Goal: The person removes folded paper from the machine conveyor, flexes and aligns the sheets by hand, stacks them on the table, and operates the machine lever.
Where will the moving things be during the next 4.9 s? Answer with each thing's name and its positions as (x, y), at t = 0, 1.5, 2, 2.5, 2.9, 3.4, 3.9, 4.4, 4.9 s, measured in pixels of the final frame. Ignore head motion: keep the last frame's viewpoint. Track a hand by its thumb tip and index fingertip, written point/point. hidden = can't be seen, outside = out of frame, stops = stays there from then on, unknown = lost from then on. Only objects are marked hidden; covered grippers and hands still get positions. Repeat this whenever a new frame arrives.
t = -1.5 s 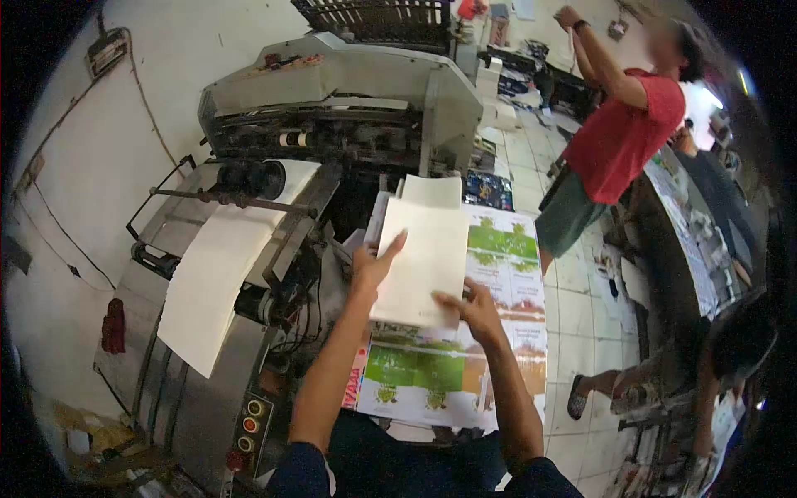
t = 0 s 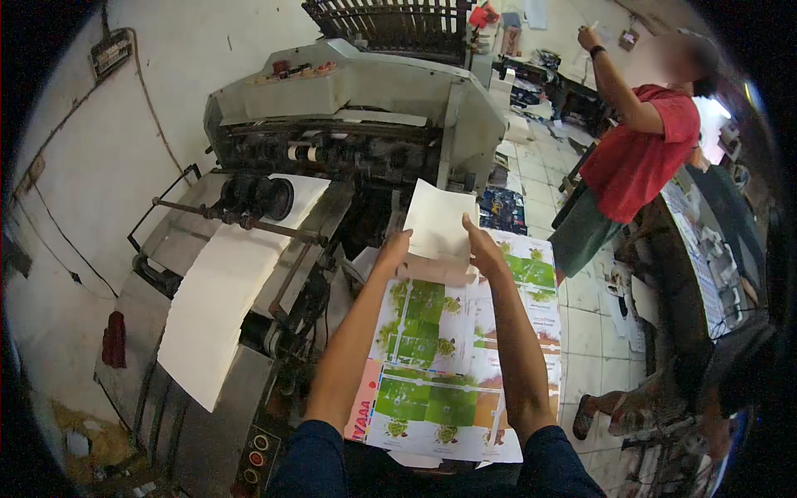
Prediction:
left hand: (409, 226)/(408, 230) (394, 492)/outside outside outside outside outside outside/(135, 494) (143, 496)/(139, 487) (183, 472)/(157, 491)
right hand: (460, 211)/(462, 231) (512, 380)/(546, 362) (503, 389)/(535, 363) (500, 391)/(530, 368) (500, 383)/(525, 362) (503, 384)/(528, 365) (504, 387)/(529, 367) (509, 384)/(534, 366) (358, 286)/(363, 281)

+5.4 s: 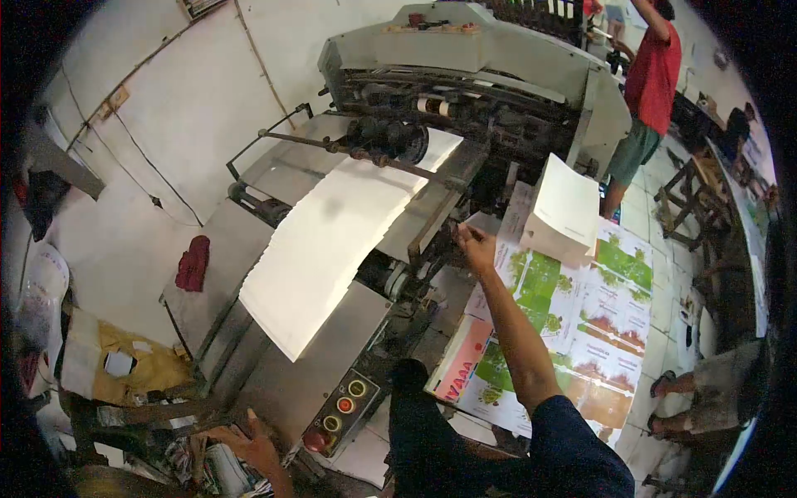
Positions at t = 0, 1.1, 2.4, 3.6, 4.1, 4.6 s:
left hand: (249, 410)/(205, 424) (247, 411)/(208, 423) (247, 410)/(209, 423) (212, 420)/(205, 421) (204, 415)/(215, 415) (205, 414)/(215, 412)
right hand: (461, 222)/(462, 222) (460, 222)/(464, 219) (461, 220)/(466, 218) (483, 327)/(487, 306) stops

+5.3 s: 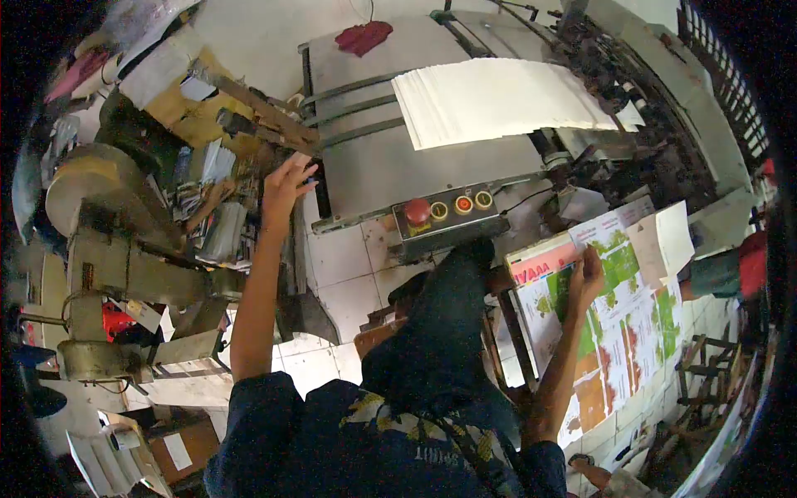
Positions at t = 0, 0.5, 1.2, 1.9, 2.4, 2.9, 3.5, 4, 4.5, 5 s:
left hand: (295, 160)/(300, 152) (280, 153)/(285, 140) (464, 415)/(494, 401) (438, 435)/(466, 439) (464, 495)/(498, 488) outside/(498, 490) (499, 496)/(508, 492) (488, 466)/(495, 457) (456, 340)/(461, 320) (466, 326)/(481, 293)
right hand: (580, 256)/(590, 242) (581, 255)/(589, 243) (581, 257)/(587, 247) (575, 271)/(579, 260) outside outside outside outside (571, 293)/(571, 292) (559, 291)/(580, 284)

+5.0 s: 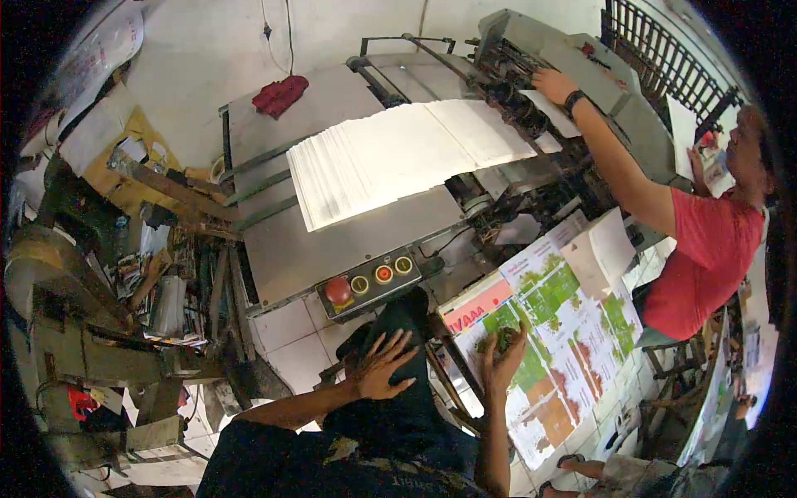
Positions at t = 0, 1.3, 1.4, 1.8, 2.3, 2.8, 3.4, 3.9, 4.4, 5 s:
stack of folded cream paper: (392, 154) (392, 154) (392, 154) (392, 154) (392, 154) (392, 154) (392, 154) (381, 158) (405, 153) (336, 205)
left hand: (411, 381)/(420, 347) (408, 376)/(411, 340) (375, 424)/(384, 404) (129, 147)/(112, 155) (139, 156)/(145, 153) (142, 155)/(148, 151) (196, 178)/(187, 177) (290, 155)/(301, 166) (375, 151)/(344, 153) (268, 184)/(279, 188)
right hand: (496, 332)/(518, 320) (489, 334)/(510, 322) (492, 335)/(513, 323) (493, 333)/(512, 323) (492, 335)/(506, 325) (493, 337)/(506, 325) (495, 332)/(505, 325) (467, 254)/(472, 248) (425, 143)/(449, 129) (392, 190)/(407, 170)

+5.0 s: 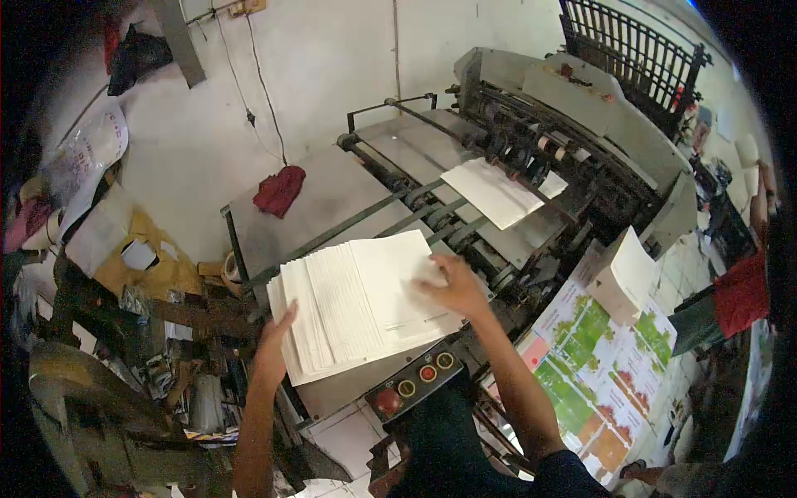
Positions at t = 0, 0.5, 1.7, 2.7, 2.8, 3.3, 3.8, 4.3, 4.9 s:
stack of folded cream paper: (361, 301) (393, 277) (598, 376) (579, 394) (577, 391) (590, 422) (617, 393) (585, 385) (591, 394)
left hand: (292, 304)/(302, 300) (375, 297)/(355, 265) (566, 416)/(573, 372) (559, 415)/(573, 376) (561, 414)/(575, 377) (568, 426)/(617, 383) (586, 397)/(627, 347) (562, 398)/(567, 359) (544, 367)/(547, 349)
right hand: (416, 285)/(425, 257) (446, 277)/(475, 252) (615, 416)/(630, 384) (614, 408)/(641, 365) (606, 419)/(630, 381) (596, 446)/(636, 411) (609, 409)/(635, 371) (598, 405)/(622, 362) (610, 383)/(612, 367)

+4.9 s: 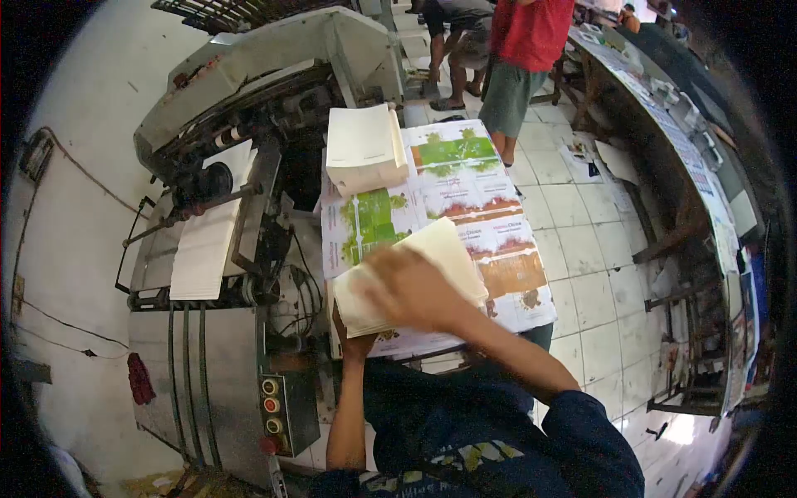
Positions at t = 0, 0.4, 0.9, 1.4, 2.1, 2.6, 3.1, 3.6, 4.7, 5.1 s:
stack of folded cream paper: (408, 276) (406, 279) (409, 270) (400, 282) (410, 276) (401, 284) (393, 282) (397, 287) (373, 297) (380, 294)
left hand: (350, 302)/(348, 280) (332, 308)/(351, 292) (339, 304)/(354, 279) (348, 301)/(354, 281) (403, 314)/(380, 236) (399, 297)/(390, 269) (380, 293)/(369, 264) (358, 312)/(353, 282) (365, 320)/(322, 279) (382, 307)/(360, 279)
right hand: (368, 280)/(372, 255) (448, 231)/(425, 234) (484, 221)/(453, 220) (367, 243)/(378, 197) (423, 301)/(396, 242) (426, 292)/(412, 263) (438, 275)/(430, 249) (458, 271)/(447, 243) (412, 309)/(409, 276) (413, 316)/(418, 267)

